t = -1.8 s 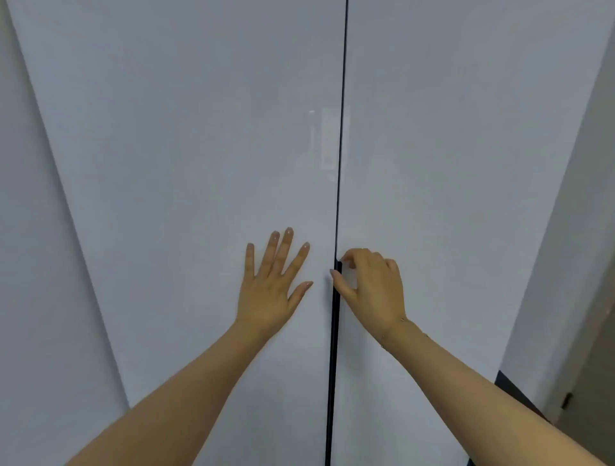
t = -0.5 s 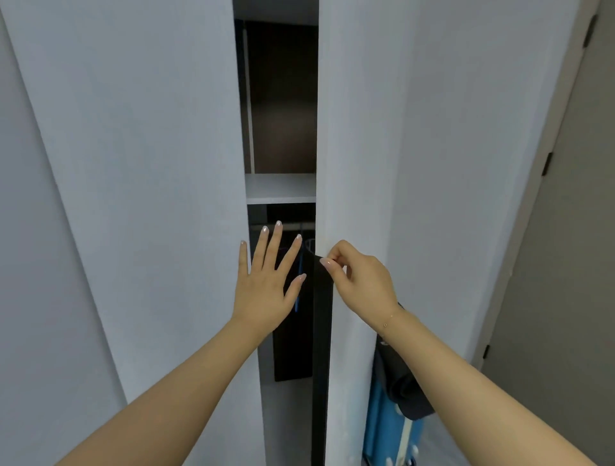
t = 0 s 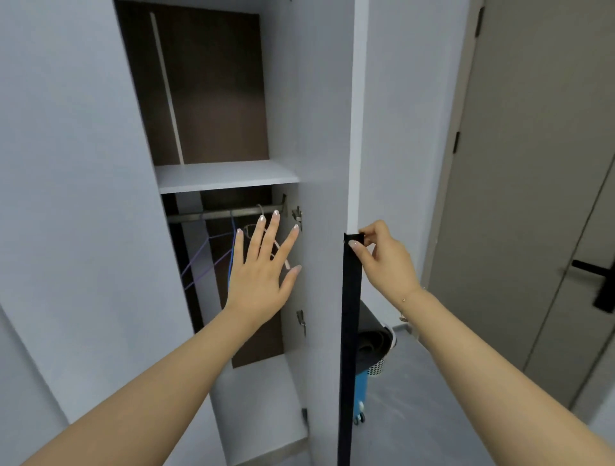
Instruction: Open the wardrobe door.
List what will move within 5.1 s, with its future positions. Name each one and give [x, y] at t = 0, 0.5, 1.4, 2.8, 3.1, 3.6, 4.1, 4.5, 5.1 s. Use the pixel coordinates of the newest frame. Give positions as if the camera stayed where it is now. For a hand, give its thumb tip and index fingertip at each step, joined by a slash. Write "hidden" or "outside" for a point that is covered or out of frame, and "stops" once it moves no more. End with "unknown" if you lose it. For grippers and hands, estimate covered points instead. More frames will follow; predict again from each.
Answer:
white wardrobe door with black handle: [329, 221] [336, 172] [336, 172] [336, 172] [336, 172] [336, 172] [336, 172] hidden hidden
plain white wardrobe door: [82, 231] [82, 231] [82, 231] outside outside outside outside stops
left hand: [295, 265]/[292, 227] [292, 253]/[288, 216] [162, 188]/[144, 157] [77, 214]/[76, 175] outside outside outside outside unknown
right hand: [353, 241]/[361, 236] [324, 249]/[327, 203] [186, 200]/[184, 170] [127, 231]/[123, 193] [60, 251]/[49, 209] [3, 284]/outside [56, 360]/[48, 314] outside unknown

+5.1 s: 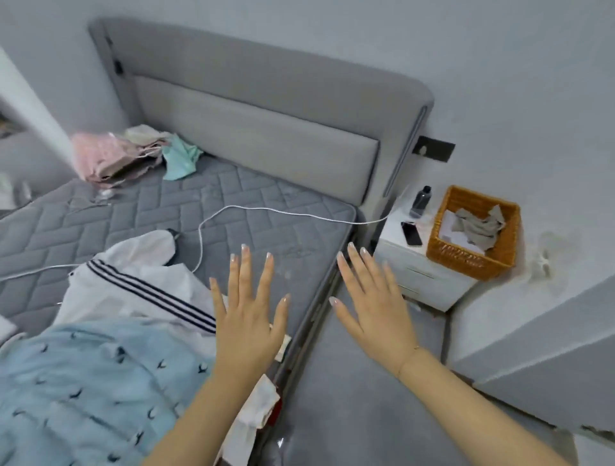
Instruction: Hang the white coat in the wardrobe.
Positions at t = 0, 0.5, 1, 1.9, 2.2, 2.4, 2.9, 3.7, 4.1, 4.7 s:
white jacket with black stripes: [144, 293] [144, 293] [144, 293] [142, 291] [139, 294] [142, 301] [164, 276] [239, 242] [264, 220] [307, 269]
left hand: [284, 297]/[266, 256] [108, 303]/[83, 286] [109, 310]/[88, 309] [149, 290]/[148, 294] [153, 316]/[156, 314] [160, 318]/[162, 315] [170, 284]/[172, 284] [228, 250]/[229, 241] [260, 225]/[267, 230] [323, 264]/[311, 263]
right hand: [334, 297]/[343, 258] [160, 289]/[157, 257] [147, 281]/[143, 267] [188, 300]/[174, 304] [143, 259]/[153, 268] [141, 265]/[140, 274] [158, 219]/[155, 231] [226, 182]/[219, 182] [233, 164]/[244, 154] [171, 191]/[169, 236]

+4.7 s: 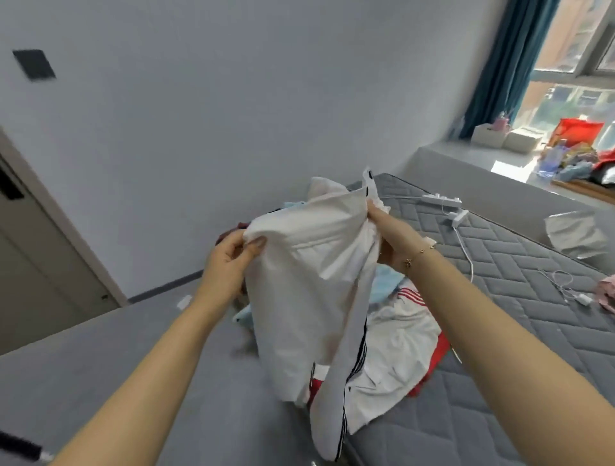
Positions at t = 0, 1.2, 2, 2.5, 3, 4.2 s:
white jacket with black stripes: [307, 298] outside outside outside outside hidden
left hand: [264, 236]/[271, 236] outside outside outside outside unknown
right hand: [362, 200]/[352, 218] outside outside outside outside unknown

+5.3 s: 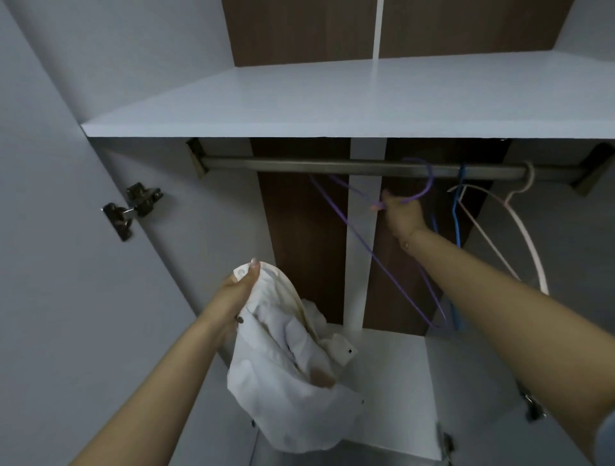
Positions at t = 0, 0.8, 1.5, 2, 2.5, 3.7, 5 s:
white jacket with black stripes: [288, 370] outside outside outside outside [359, 463] outside
purple hanger: [384, 231] outside outside [444, 461] outside outside outside
left hand: [257, 256]/[264, 275] [208, 397]/[220, 403] outside [348, 395]/[319, 424] [275, 408]/outside [337, 443]/outside outside
right hand: [384, 192]/[376, 203] outside outside outside outside outside outside

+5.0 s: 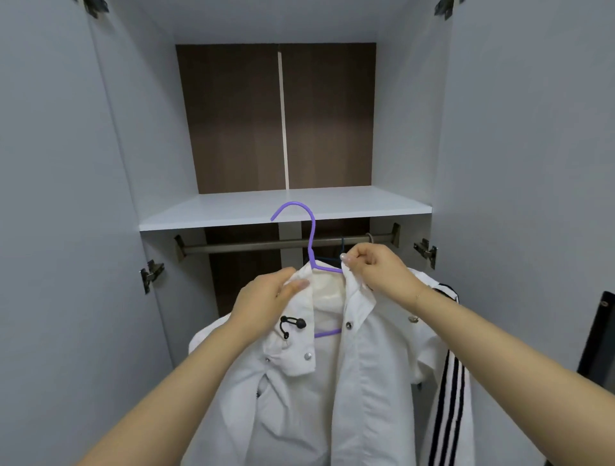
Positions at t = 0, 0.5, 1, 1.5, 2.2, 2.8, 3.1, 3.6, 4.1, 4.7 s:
white jacket with black stripes: [327, 384] [298, 296] [297, 179] [294, 213] [295, 232] [295, 243] [295, 243] [295, 243] [290, 247] [304, 244]
purple hanger: [317, 283] [289, 187] [294, 94] [288, 159] [287, 176] [278, 175] stops
left hand: [305, 277]/[285, 293] [276, 174]/[266, 188] [285, 90]/[274, 102] [283, 156]/[275, 164] [282, 176]/[278, 177] [280, 181]/[280, 161] [268, 225]/[266, 203] [224, 293]/[226, 293] [215, 276]/[216, 278] [260, 277]/[278, 275]
right hand: [340, 254]/[349, 271] [312, 179]/[320, 178] [309, 88]/[312, 86] [299, 158]/[301, 157] [295, 178]/[299, 174] [299, 182]/[300, 165] [290, 233]/[291, 212] [287, 294]/[290, 290] [304, 285]/[299, 289] [320, 299]/[346, 289]

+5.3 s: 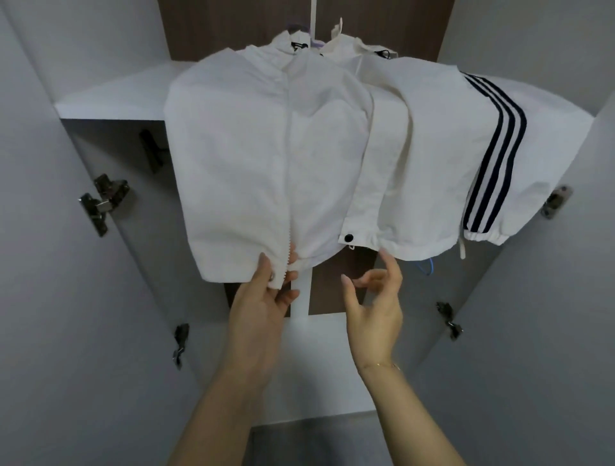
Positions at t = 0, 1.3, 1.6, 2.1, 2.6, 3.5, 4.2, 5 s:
white jacket with black stripes: [336, 163] [351, 160] [353, 165] stops
left hand: [268, 257]/[283, 246] [377, 240]/[375, 254] [373, 251]/[365, 253] [364, 248]/[361, 253] [368, 262]/[363, 267] [369, 257]/[362, 258] [362, 182]/[364, 187] [364, 121]/[360, 132]
right hand: [345, 276]/[385, 249] [387, 263]/[384, 248] [387, 266]/[389, 250] [385, 265]/[385, 252] [383, 261]/[381, 250] [392, 259]/[391, 270] [369, 246]/[379, 240] [356, 160]/[366, 180]

